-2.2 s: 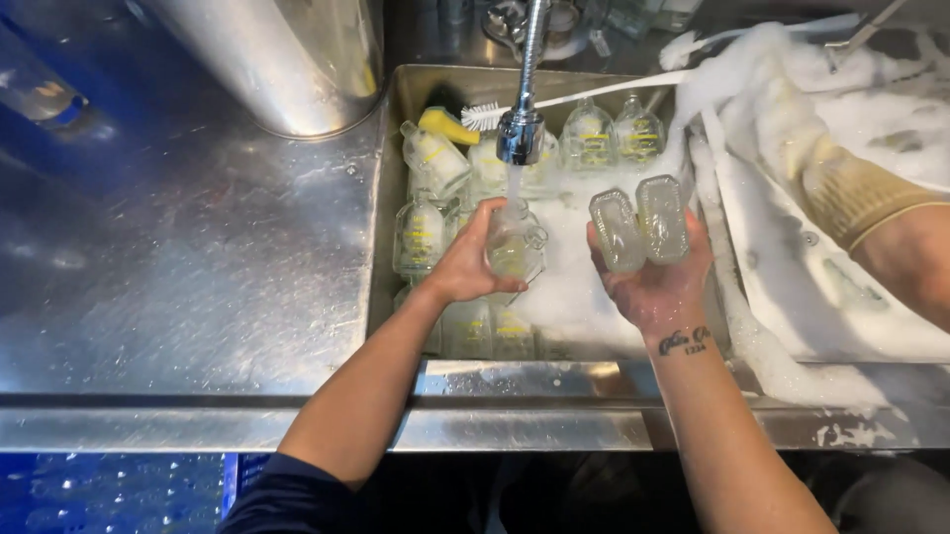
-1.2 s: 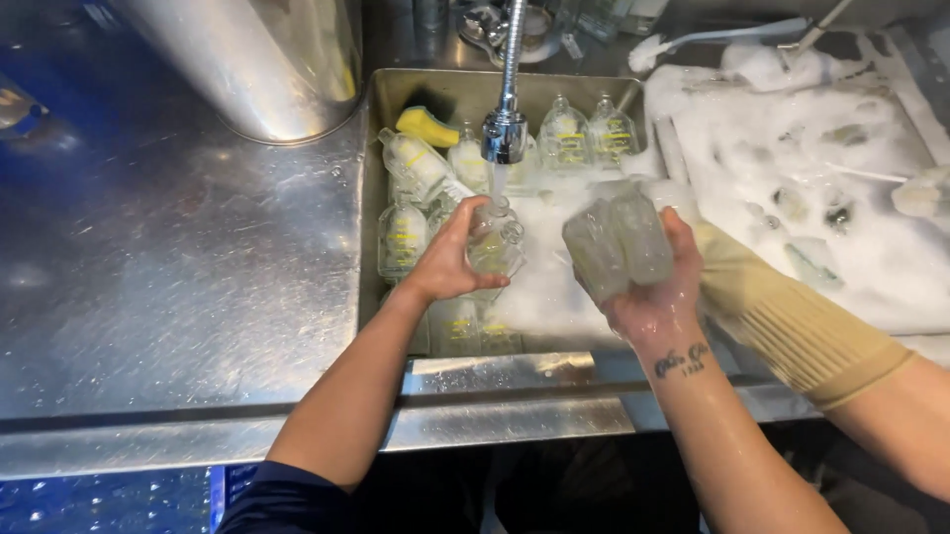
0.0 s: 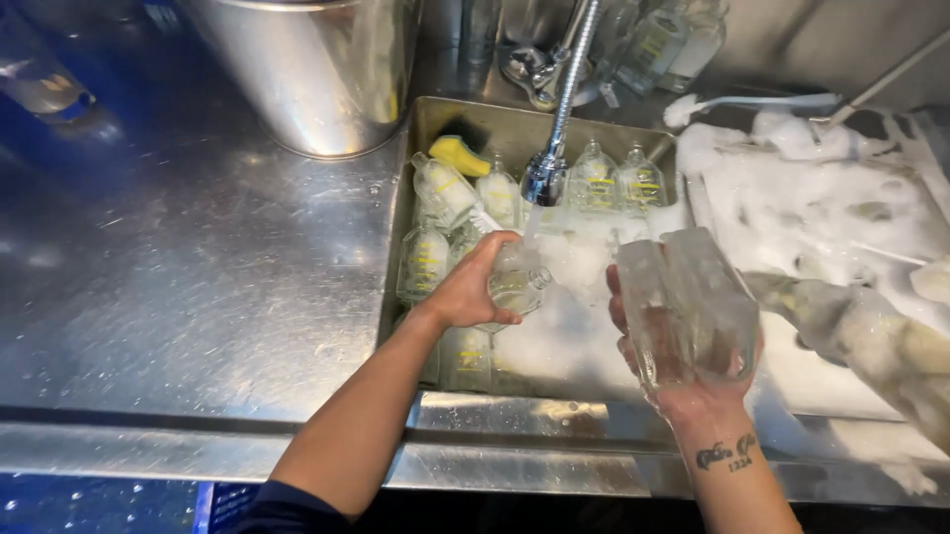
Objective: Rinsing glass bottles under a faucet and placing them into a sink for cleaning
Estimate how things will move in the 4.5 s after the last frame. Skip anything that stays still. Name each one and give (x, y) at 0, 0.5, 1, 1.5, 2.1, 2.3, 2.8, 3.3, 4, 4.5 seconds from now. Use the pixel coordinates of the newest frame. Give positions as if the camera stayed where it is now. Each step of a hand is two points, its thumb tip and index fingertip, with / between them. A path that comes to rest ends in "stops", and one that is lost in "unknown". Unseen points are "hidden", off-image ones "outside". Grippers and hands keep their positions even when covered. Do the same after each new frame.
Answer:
pair of clear glass bottles with yellow print: (518, 279) (516, 277) (510, 274) (508, 275) (512, 275) (508, 275) (501, 263) stops
pair of clear glass bottles with yellow print: (687, 304) (632, 290) (662, 269) (659, 284) (634, 286) (631, 283) stops
left hand: (516, 324)/(519, 239) (515, 323)/(518, 239) (512, 324)/(515, 240) (514, 325)/(518, 241) (515, 319)/(515, 237) (509, 322)/(512, 239) (509, 307)/(497, 234) stops
right hand: (723, 267)/(679, 264) (681, 253)/(631, 251) (710, 254)/(673, 253) (701, 263)/(661, 250) (664, 268)/(628, 267) (672, 271)/(626, 258) (678, 265)/(627, 255) stops

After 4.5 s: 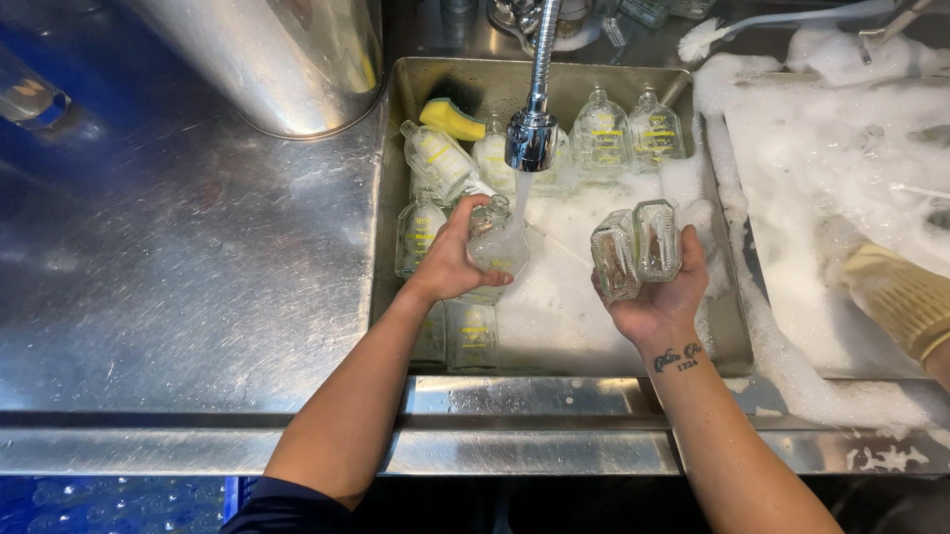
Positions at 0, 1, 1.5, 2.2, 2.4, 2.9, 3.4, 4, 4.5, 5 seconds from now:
pair of clear glass bottles with yellow print: (496, 239) (542, 259) (442, 211) (409, 126) (407, 129) (430, 114) (428, 100) (434, 95) (436, 92) (424, 70)
pair of clear glass bottles with yellow print: (635, 249) (686, 240) (555, 265) (516, 263) (520, 261) (516, 267) (514, 266) (515, 262) stops
left hand: (508, 285)/(491, 206) (563, 266)/(555, 210) (397, 246)/(485, 197) (405, 203)/(503, 152) (407, 188)/(493, 156) (422, 199)/(524, 135) (419, 181)/(528, 135) (410, 178)/(533, 129) (413, 175)/(532, 129) (443, 142)/(518, 134)
right hand: (692, 226)/(635, 218) (741, 223)/(693, 210) (535, 280)/(566, 199) (498, 295)/(520, 214) stops

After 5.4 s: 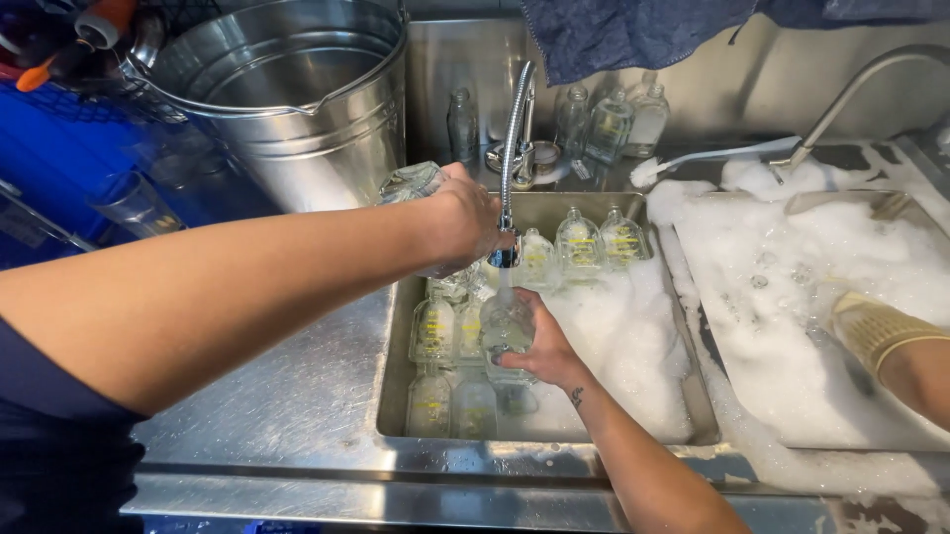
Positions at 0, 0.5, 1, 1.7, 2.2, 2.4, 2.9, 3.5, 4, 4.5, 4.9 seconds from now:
pair of clear glass bottles with yellow print: (426, 203) (421, 181) (427, 169) (356, 183) (372, 286) (314, 286) (233, 292) stops
left hand: (436, 258)/(495, 241) (434, 235)/(483, 224) (459, 219)/(493, 226) (400, 245)/(426, 236) (357, 308)/(381, 238) (335, 328)/(290, 247) (267, 293)/(150, 267) (535, 376)/(514, 308) (518, 351)/(484, 294) (528, 348)/(495, 287) (533, 352)/(503, 288)
right hand: (492, 362)/(508, 297) (492, 360)/(509, 294) (493, 361)/(511, 297) (494, 363)/(512, 304) (497, 363)/(516, 299) (495, 361)/(512, 295) (501, 364)/(516, 301) (495, 345)/(527, 294) (516, 394)/(528, 378) (482, 424)/(502, 413) (478, 421)/(495, 420)

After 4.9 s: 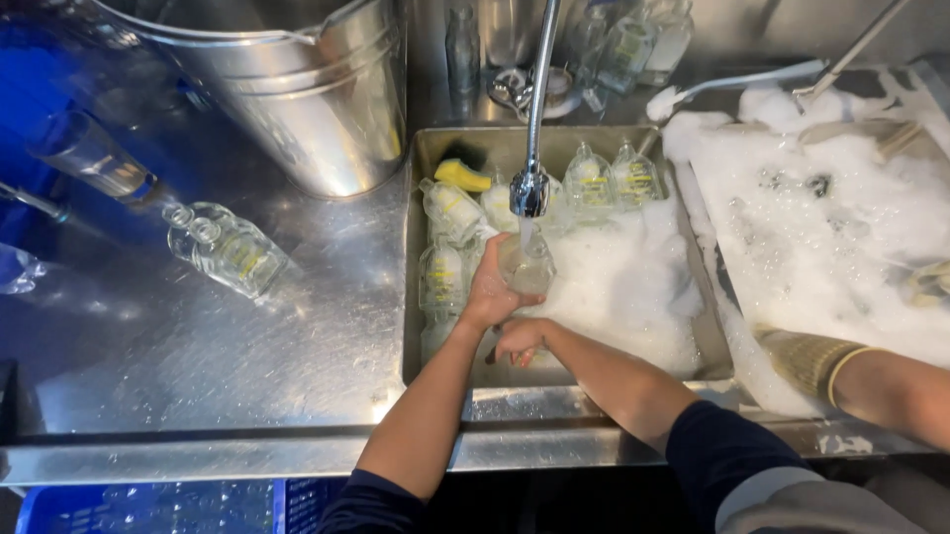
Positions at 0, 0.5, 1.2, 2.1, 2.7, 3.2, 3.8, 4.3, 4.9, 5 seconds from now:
pair of clear glass bottles with yellow print: (525, 264) (522, 259) (510, 257) (509, 257) (514, 253) (512, 253) (512, 257) (506, 259) (506, 278) (510, 280)
pair of soapy glass bottles with yellow print: (520, 360) (520, 355) (595, 310) (575, 255) (578, 256) (578, 259) (574, 260) (576, 258) (576, 266) (575, 268)
left hand: (552, 297)/(517, 231) (544, 295)/(513, 231) (534, 281)/(496, 216) (530, 287)/(494, 225) (534, 288)/(498, 229) (534, 292)/(498, 231) (533, 293)/(500, 231) (526, 298)/(494, 235) (524, 313)/(495, 246) (526, 318)/(500, 250)
right hand: (489, 361)/(502, 357) (482, 358)/(497, 342) (588, 319)/(593, 283) (560, 262)/(589, 228) (556, 274)/(585, 232) (560, 274)/(585, 232) (557, 273)/(582, 228) (560, 273)/(583, 227) (562, 291)/(572, 238) (563, 294)/(571, 239)

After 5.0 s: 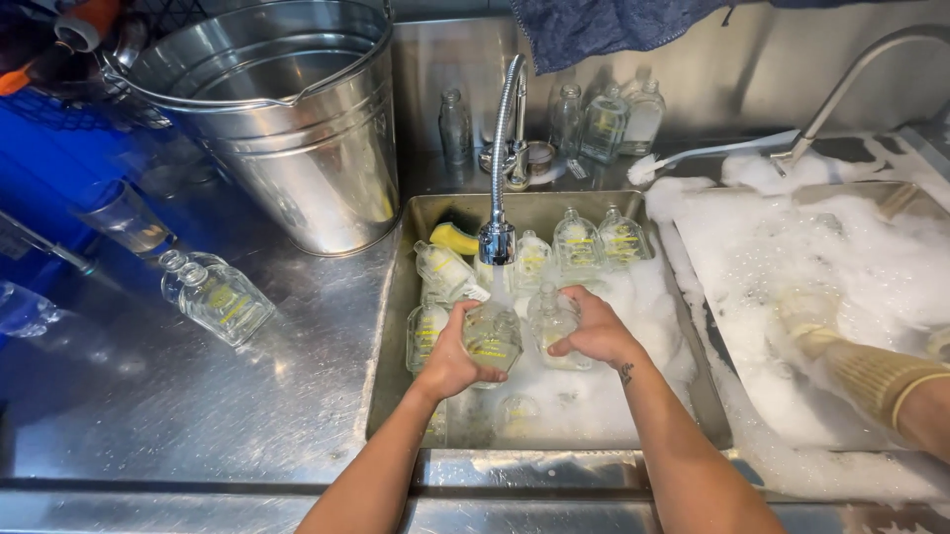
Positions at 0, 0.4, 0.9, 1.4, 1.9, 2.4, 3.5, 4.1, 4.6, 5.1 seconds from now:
pair of clear glass bottles with yellow print: (491, 340) (485, 329) (430, 277) (427, 266) (432, 243) (421, 225) (414, 218) (421, 213) (423, 207) (436, 200)
pair of soapy glass bottles with yellow print: (561, 329) (543, 336) (487, 373) (497, 353) (499, 340) stops
left hand: (507, 380)/(483, 309) (483, 372)/(479, 299) (415, 286)/(454, 259) (421, 286)/(458, 267) (440, 268)/(472, 249) (451, 255)/(476, 238) (453, 249)/(478, 231) (471, 271)/(485, 226) (478, 266)/(488, 223) (481, 281)/(504, 219)
right hand: (548, 356)/(558, 301) (548, 372)/(544, 315) (482, 397)/(485, 330) (491, 384)/(502, 321) (493, 372)/(509, 305) (494, 372)/(504, 306) stops

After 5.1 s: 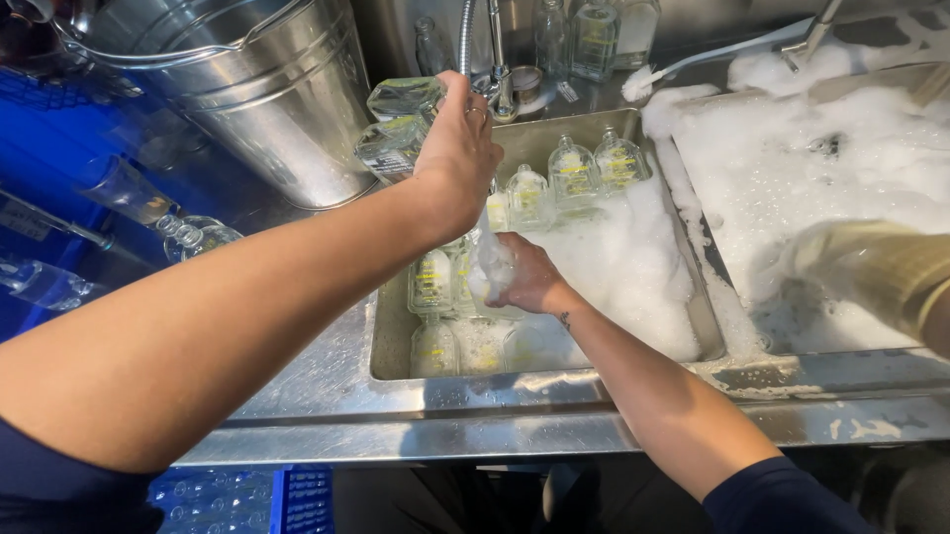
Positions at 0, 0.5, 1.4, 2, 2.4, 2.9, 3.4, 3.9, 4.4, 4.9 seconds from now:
pair of clear glass bottles with yellow print: (405, 131) (394, 122) (388, 238) (397, 238) (369, 232) (342, 227) (428, 258) (487, 263) stops
pair of soapy glass bottles with yellow print: (491, 271) (492, 273) (490, 270) (493, 268) (501, 269) (491, 260) (572, 224) (603, 262) (633, 234) (626, 244)
left hand: (460, 209)/(480, 144) (424, 185)/(469, 137) (408, 277)/(384, 185) (380, 237)/(382, 231) (344, 224)/(370, 216) (301, 233)/(337, 201) (448, 265)/(407, 215) (505, 298)/(480, 227) (499, 290)/(476, 225) (508, 288)/(482, 225)
right hand: (487, 303)/(495, 241) (487, 304)/(493, 244) (490, 293)/(510, 237) (492, 294)/(508, 243) (494, 292)/(512, 241) (487, 237)/(529, 223) (599, 196)/(568, 203) (633, 228)/(602, 235) (656, 225)/(624, 223) (651, 224)/(609, 233)

